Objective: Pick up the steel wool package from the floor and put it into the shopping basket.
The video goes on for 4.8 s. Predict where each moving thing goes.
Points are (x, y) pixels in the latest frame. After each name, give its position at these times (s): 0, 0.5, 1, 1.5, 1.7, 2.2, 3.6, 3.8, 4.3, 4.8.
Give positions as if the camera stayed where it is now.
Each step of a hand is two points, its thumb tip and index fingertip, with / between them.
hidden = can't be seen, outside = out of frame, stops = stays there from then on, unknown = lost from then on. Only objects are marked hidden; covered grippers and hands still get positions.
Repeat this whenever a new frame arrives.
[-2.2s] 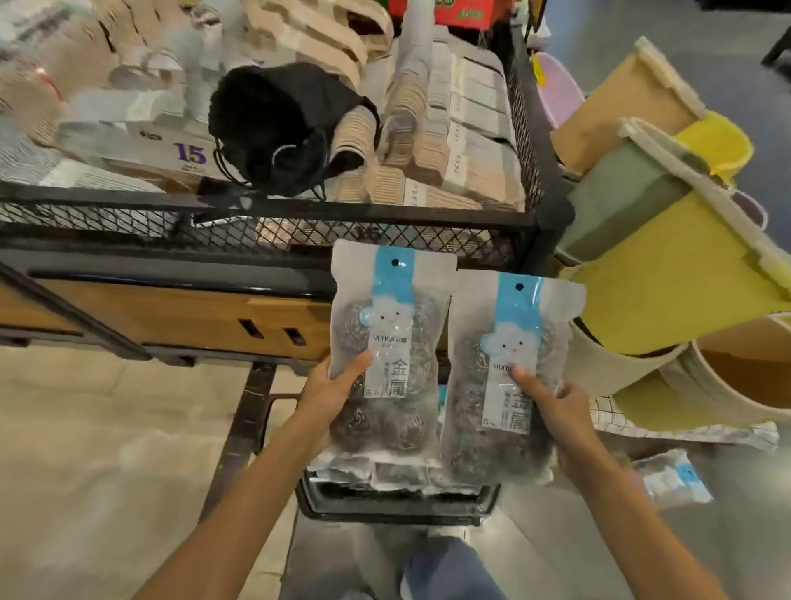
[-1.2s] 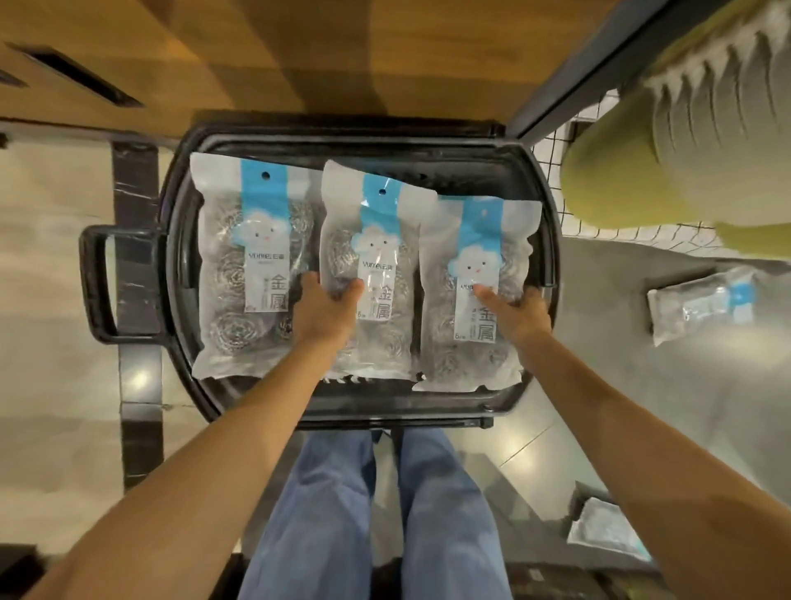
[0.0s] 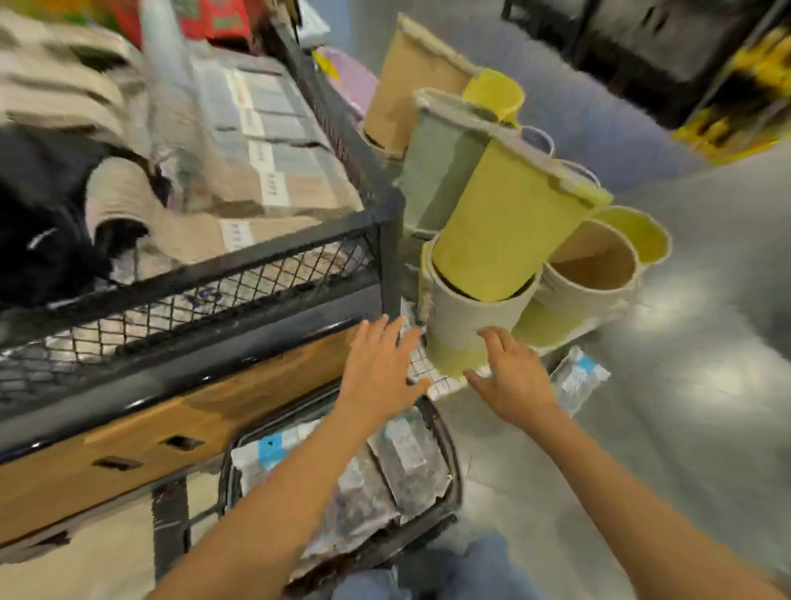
steel wool package with blue label: (575, 381) (575, 381) (575, 381) (575, 381) (575, 381) (576, 378) (730, 371) (767, 341) (738, 315) (590, 434)
left hand: (435, 371)/(417, 315) (749, 353)/(736, 278) (786, 374)/(760, 325) (670, 328)/(661, 302) (613, 361)/(608, 336) (561, 385)/(562, 362) (680, 358)/(667, 326) (711, 343)/(679, 310) (684, 365)/(633, 319) (563, 585)/(459, 531)
right hand: (463, 369)/(478, 331) (776, 351)/outside outside (715, 335)/(726, 330) (654, 354)/(667, 349) (572, 389)/(596, 390) (733, 374)/(746, 371) (775, 352)/(790, 336) (769, 326)/(760, 297) (625, 458)/(610, 409)

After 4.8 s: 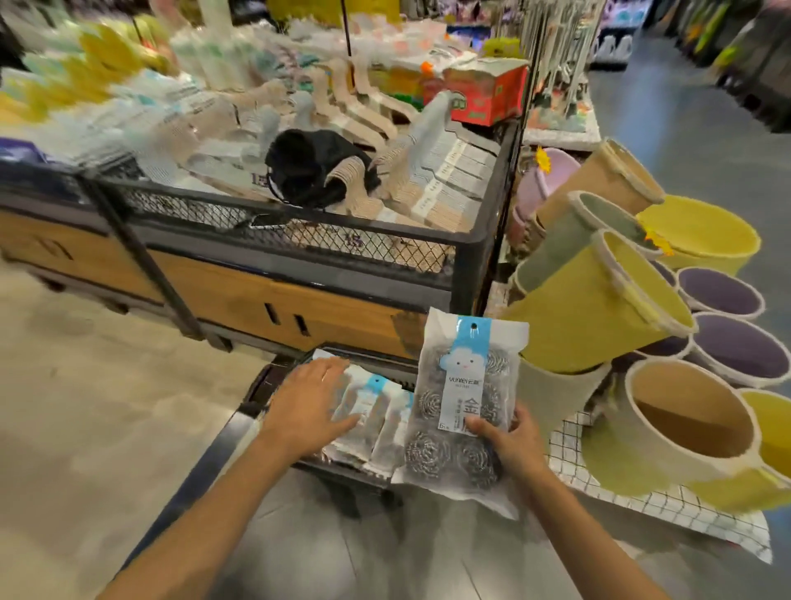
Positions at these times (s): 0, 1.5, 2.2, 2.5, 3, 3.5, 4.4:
steel wool package with blue label: (462, 408) (392, 397) (397, 419) (396, 423) (396, 423) hidden hidden
left hand: (362, 414)/(345, 365) (334, 377)/(340, 351) (338, 398)/(338, 371) (341, 362)/(346, 334) (380, 314)/(401, 274) (446, 523)/(516, 467) outside
right hand: (461, 421)/(484, 400) (386, 397)/(400, 396) (395, 420)/(422, 415) (380, 374)/(402, 364) (409, 322)/(443, 305) (472, 594)/outside outside

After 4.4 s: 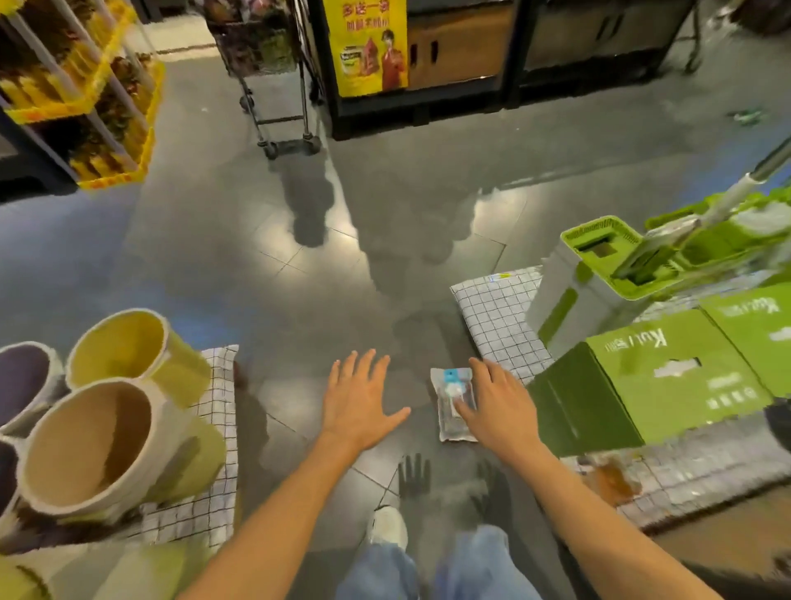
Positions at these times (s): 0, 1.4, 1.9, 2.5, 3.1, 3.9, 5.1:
steel wool package with blue label: (454, 403) (454, 403) (456, 403) (471, 259) (433, 53) outside outside
left hand: (410, 400)/(386, 345) (428, 409)/(423, 388) (430, 394)/(424, 371) (430, 259)/(416, 236) (360, 85)/(321, 40) outside outside
right hand: (454, 397)/(472, 362) (453, 410)/(476, 400) (451, 401)/(461, 402) (463, 261)/(473, 253) (430, 58)/(438, 37) outside outside

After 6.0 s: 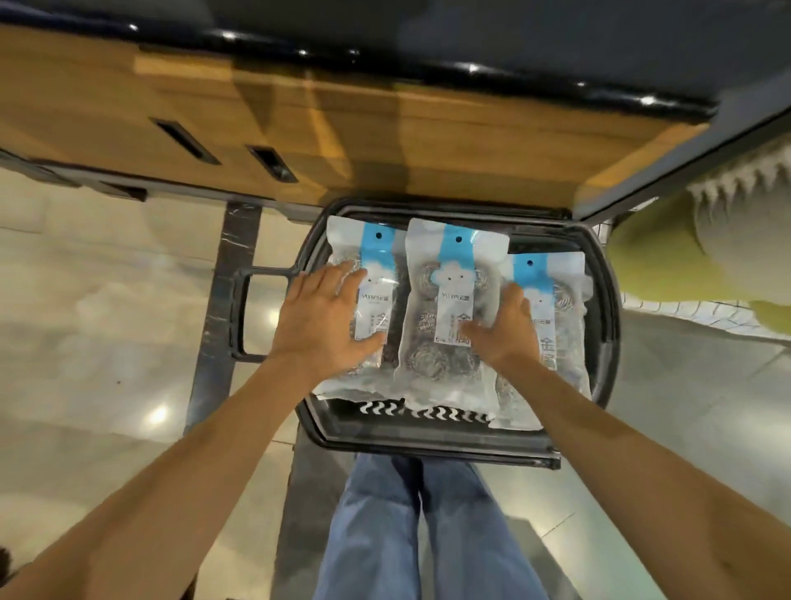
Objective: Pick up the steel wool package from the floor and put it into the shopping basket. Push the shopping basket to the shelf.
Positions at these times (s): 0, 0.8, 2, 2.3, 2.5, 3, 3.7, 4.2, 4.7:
steel wool package with blue label: (544, 340) (544, 340) (544, 340) (544, 340) (544, 340) (544, 340) (544, 340) (545, 352) (627, 439)
steel wool package with blue label: (450, 315) (452, 321) (452, 321) (452, 321) (452, 321) (452, 321) (452, 321) (451, 325) (469, 411)
black shopping basket: (451, 332) (451, 332) (451, 332) (451, 332) (451, 332) (451, 332) (451, 332) (457, 336) (503, 416)

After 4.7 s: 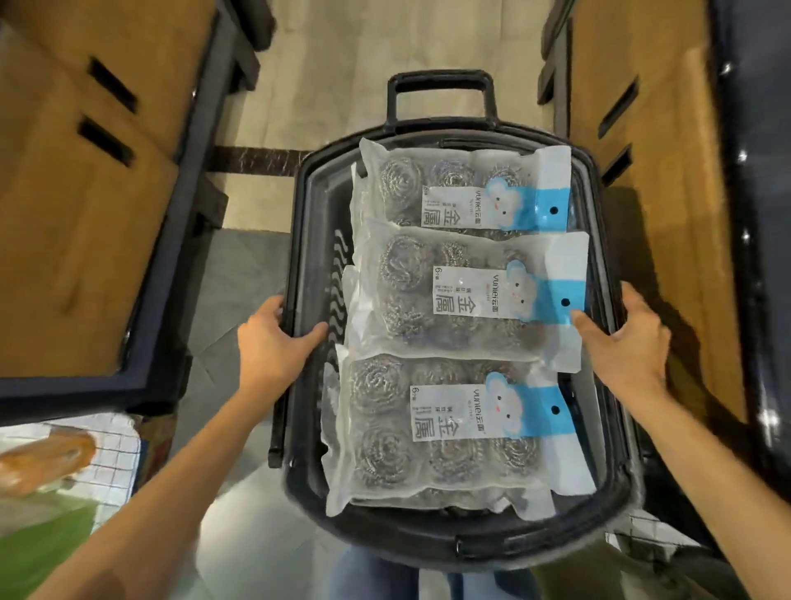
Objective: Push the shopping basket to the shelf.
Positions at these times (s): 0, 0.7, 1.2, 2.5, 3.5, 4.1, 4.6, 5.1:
steel wool package with blue label: (455, 427) hidden outside outside outside outside stops
steel wool package with blue label: (467, 297) hidden outside outside outside outside stops
black shopping basket: (455, 334) outside outside outside outside outside stops

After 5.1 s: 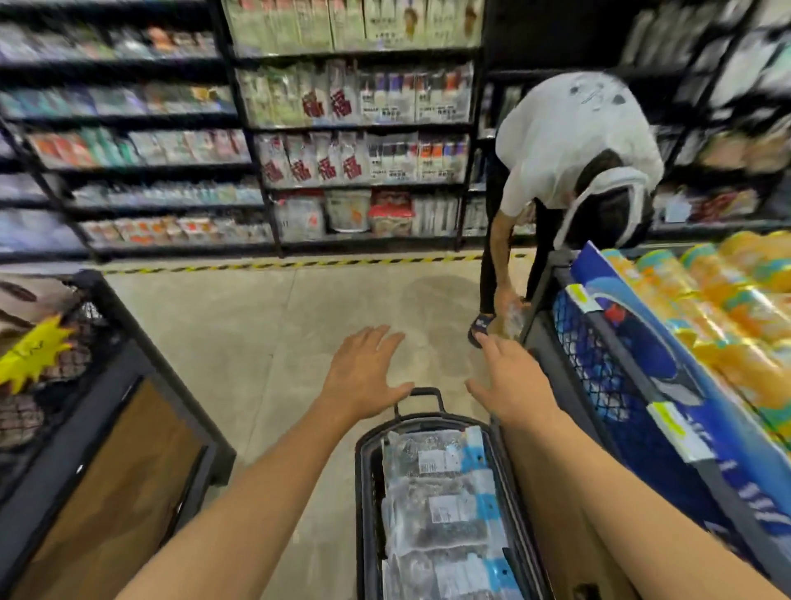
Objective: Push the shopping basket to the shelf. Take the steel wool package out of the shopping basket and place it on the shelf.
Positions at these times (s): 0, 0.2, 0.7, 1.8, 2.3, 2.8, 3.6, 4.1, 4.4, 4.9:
steel wool package with blue label: (455, 579) (455, 579) (455, 579) (455, 579) (450, 581) outside hidden hidden hidden hidden
steel wool package with blue label: (445, 513) (445, 513) (445, 513) (445, 513) (446, 503) (546, 464) hidden hidden hidden hidden
left hand: (415, 379)/(403, 326) (413, 381)/(411, 321) (446, 420)/(463, 366) (437, 503)/(436, 476) (428, 502)/(433, 495) (496, 458)/(524, 453) unknown
right hand: (463, 375)/(478, 330) (454, 376)/(477, 325) (474, 426)/(514, 383) (448, 566)/outside (437, 569)/(458, 590) outside unknown

